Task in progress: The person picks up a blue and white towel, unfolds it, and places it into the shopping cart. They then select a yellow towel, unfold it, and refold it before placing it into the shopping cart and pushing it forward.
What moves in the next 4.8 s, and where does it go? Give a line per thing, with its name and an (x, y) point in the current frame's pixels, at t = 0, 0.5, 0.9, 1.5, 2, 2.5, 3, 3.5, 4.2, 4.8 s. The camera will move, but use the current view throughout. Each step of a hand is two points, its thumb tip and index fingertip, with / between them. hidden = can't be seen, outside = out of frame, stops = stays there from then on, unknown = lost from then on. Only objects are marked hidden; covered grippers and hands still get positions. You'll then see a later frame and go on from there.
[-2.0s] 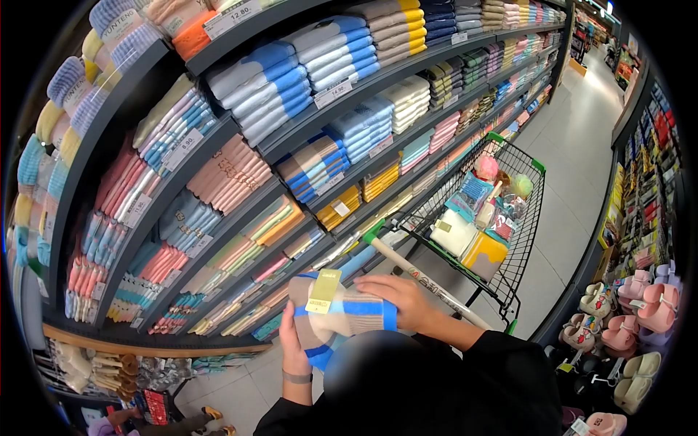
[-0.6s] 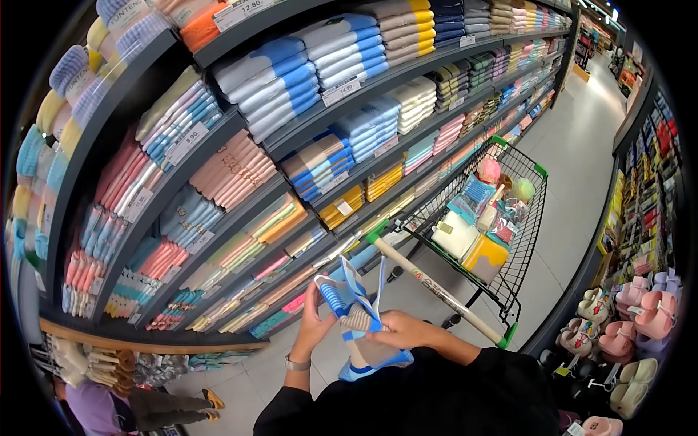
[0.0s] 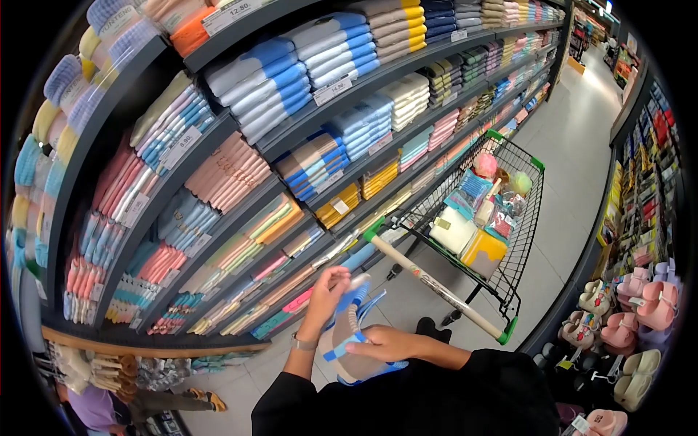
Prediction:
blue plaid towel: (354, 332) (360, 345) (363, 348) (341, 315) (356, 309) (356, 308) (354, 309) (353, 303) (361, 313) (360, 309)
left hand: (345, 280)/(346, 271) (361, 306)/(370, 304) (368, 320)/(383, 317) (333, 315)/(327, 307) (340, 318)/(338, 312) (341, 308)/(342, 301) (337, 305)/(337, 293) (338, 297)/(338, 289) (357, 316)/(356, 302) (346, 305)/(345, 299)
right hand: (348, 348)/(357, 356) (349, 366)/(370, 364) (351, 373)/(366, 367) (365, 327)/(362, 307) (381, 306)/(381, 293) (371, 315)/(371, 305) (374, 312)/(371, 303) (372, 312)/(366, 302) (375, 309)/(372, 301) (373, 310)/(366, 303)

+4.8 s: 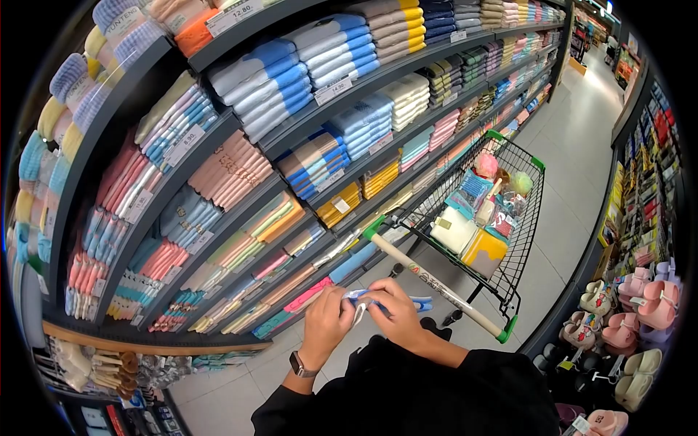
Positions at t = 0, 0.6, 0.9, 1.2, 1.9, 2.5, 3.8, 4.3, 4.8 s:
blue plaid towel: (359, 304) (362, 301) (374, 292) (341, 294) (332, 286) (321, 266) (345, 297) (354, 267) (334, 278)
left hand: (345, 300)/(344, 294) (352, 301)/(351, 295) (354, 314)/(350, 299) (306, 306)/(306, 299) (324, 271)/(314, 265) (305, 271)/(300, 255) (300, 283)/(306, 278) (313, 282)/(304, 268) (284, 273)/(282, 259)
right hand: (371, 305)/(365, 297) (368, 301)/(366, 291) (382, 281)/(379, 272) (376, 278)/(375, 270) (344, 291)/(338, 270) (341, 273)/(341, 269) (364, 268)/(353, 279) (399, 271)/(397, 260) (380, 256)/(376, 236)

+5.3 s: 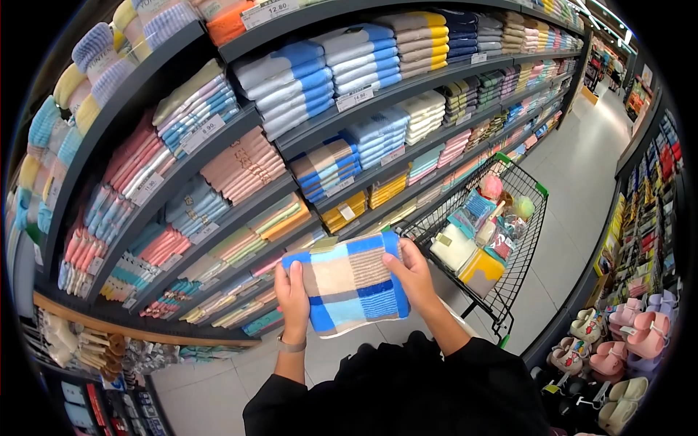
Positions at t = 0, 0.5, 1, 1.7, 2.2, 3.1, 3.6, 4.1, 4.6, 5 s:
blue plaid towel: (347, 283) (353, 276) (368, 290) (366, 288) (371, 315) (434, 316) (501, 282) (515, 256) (491, 252) (484, 251)
left hand: (295, 264)/(300, 263) (311, 279)/(296, 261) (332, 276)/(334, 276) (345, 300)/(337, 288) (358, 360)/(357, 326) (407, 321)/(408, 310) (476, 278)/(473, 266) (499, 230)/(498, 230) (483, 241)/(484, 237) (477, 246)/(479, 242)
right hand: (385, 257)/(383, 246) (394, 262)/(394, 251) (393, 271)/(393, 257) (417, 263)/(415, 260) (385, 303)/(367, 301) (456, 315)/(440, 311) (543, 292)/(526, 281) (534, 268)/(532, 260) (540, 261)/(538, 259) (529, 327)/(527, 324)

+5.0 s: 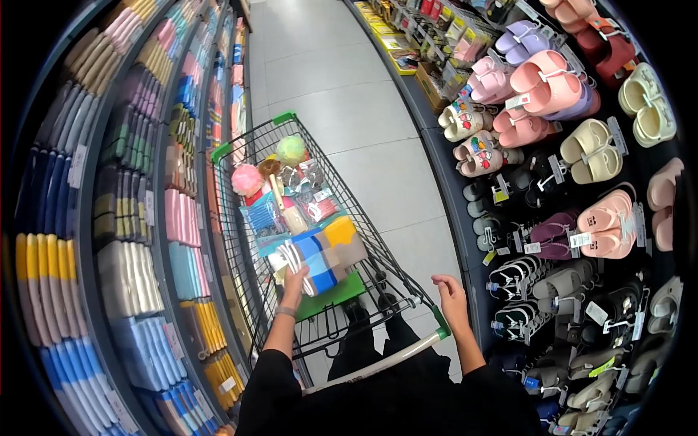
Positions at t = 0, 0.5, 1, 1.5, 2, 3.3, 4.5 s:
blue plaid towel: (316, 258) (334, 240) (341, 242) (339, 242) (339, 248) (344, 247) (336, 240)
left hand: (306, 268)/(302, 258) (326, 248)/(324, 240) (332, 253)/(333, 246) (336, 261)/(333, 259) (328, 263)/(327, 261) (336, 254)/(330, 239) (356, 252)/(359, 247)
right hand: (441, 283)/(435, 279) (437, 294)/(432, 289) (435, 292)/(430, 289) (434, 292)/(428, 290) (434, 295)/(428, 292) (430, 291)/(422, 290) (427, 299)/(423, 296)

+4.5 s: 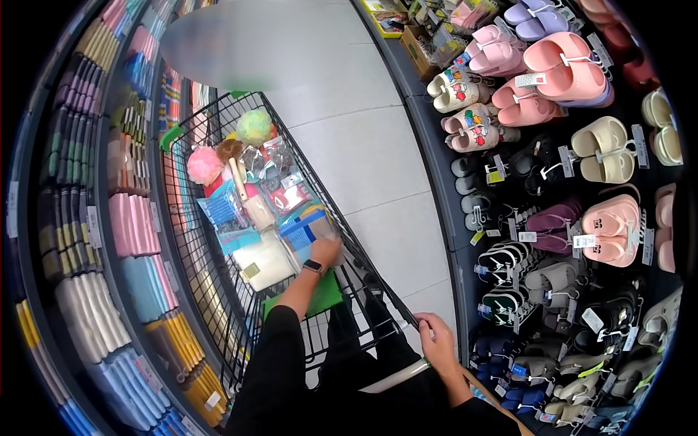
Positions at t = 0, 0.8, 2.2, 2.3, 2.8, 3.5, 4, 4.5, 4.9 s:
blue plaid towel: (311, 234) (312, 168) stops
shopping cart with green trim: (278, 226) (233, 263) outside outside outside (289, 406) (191, 289) (151, 250) (150, 244)
left hand: (335, 247)/(338, 241) (305, 284)/(303, 281) (342, 406)/(343, 409) (344, 408)/(344, 410) (343, 399)/(344, 403) (318, 372)/(321, 377) (303, 336)/(303, 345) (293, 314)/(291, 325) (289, 305)/(289, 317)
right hand: (424, 322)/(418, 317) (426, 340)/(424, 327) (412, 386)/(422, 370) (412, 386)/(420, 371) (415, 377)/(423, 368) (395, 341)/(405, 335) (377, 295)/(387, 292) (374, 270)/(382, 270) (341, 288)/(348, 283)

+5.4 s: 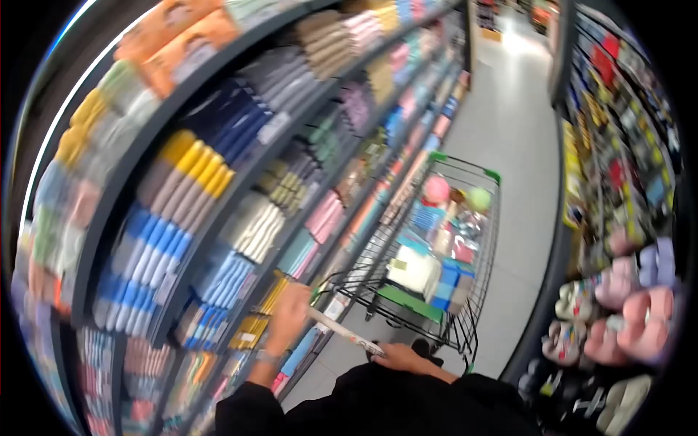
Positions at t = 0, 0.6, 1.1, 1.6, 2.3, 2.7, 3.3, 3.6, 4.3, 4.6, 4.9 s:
yellow and gray towel: (165, 165) (165, 165) (170, 154) (167, 158) (217, 226) (372, 321) (359, 326) (346, 317) (342, 310) (324, 317) (318, 325)
left hand: (305, 297)/(307, 295) (178, 192)/(170, 172) (170, 158)/(164, 144) (163, 171)/(158, 155) (203, 250)/(198, 235) (327, 335)/(337, 326) (325, 323)/(324, 306) (312, 314)/(307, 299) (314, 330)/(322, 310) (304, 336)/(312, 316) (297, 345)/(303, 328)
right hand: (375, 359)/(381, 352) (367, 357)/(374, 350) (366, 360)/(372, 352) (363, 360)/(371, 352) (359, 334)/(355, 331) (404, 298)/(385, 295) (393, 305)/(372, 307) (389, 308)/(369, 307) (348, 320)/(358, 306) (319, 335)/(333, 321) (317, 341)/(328, 330)

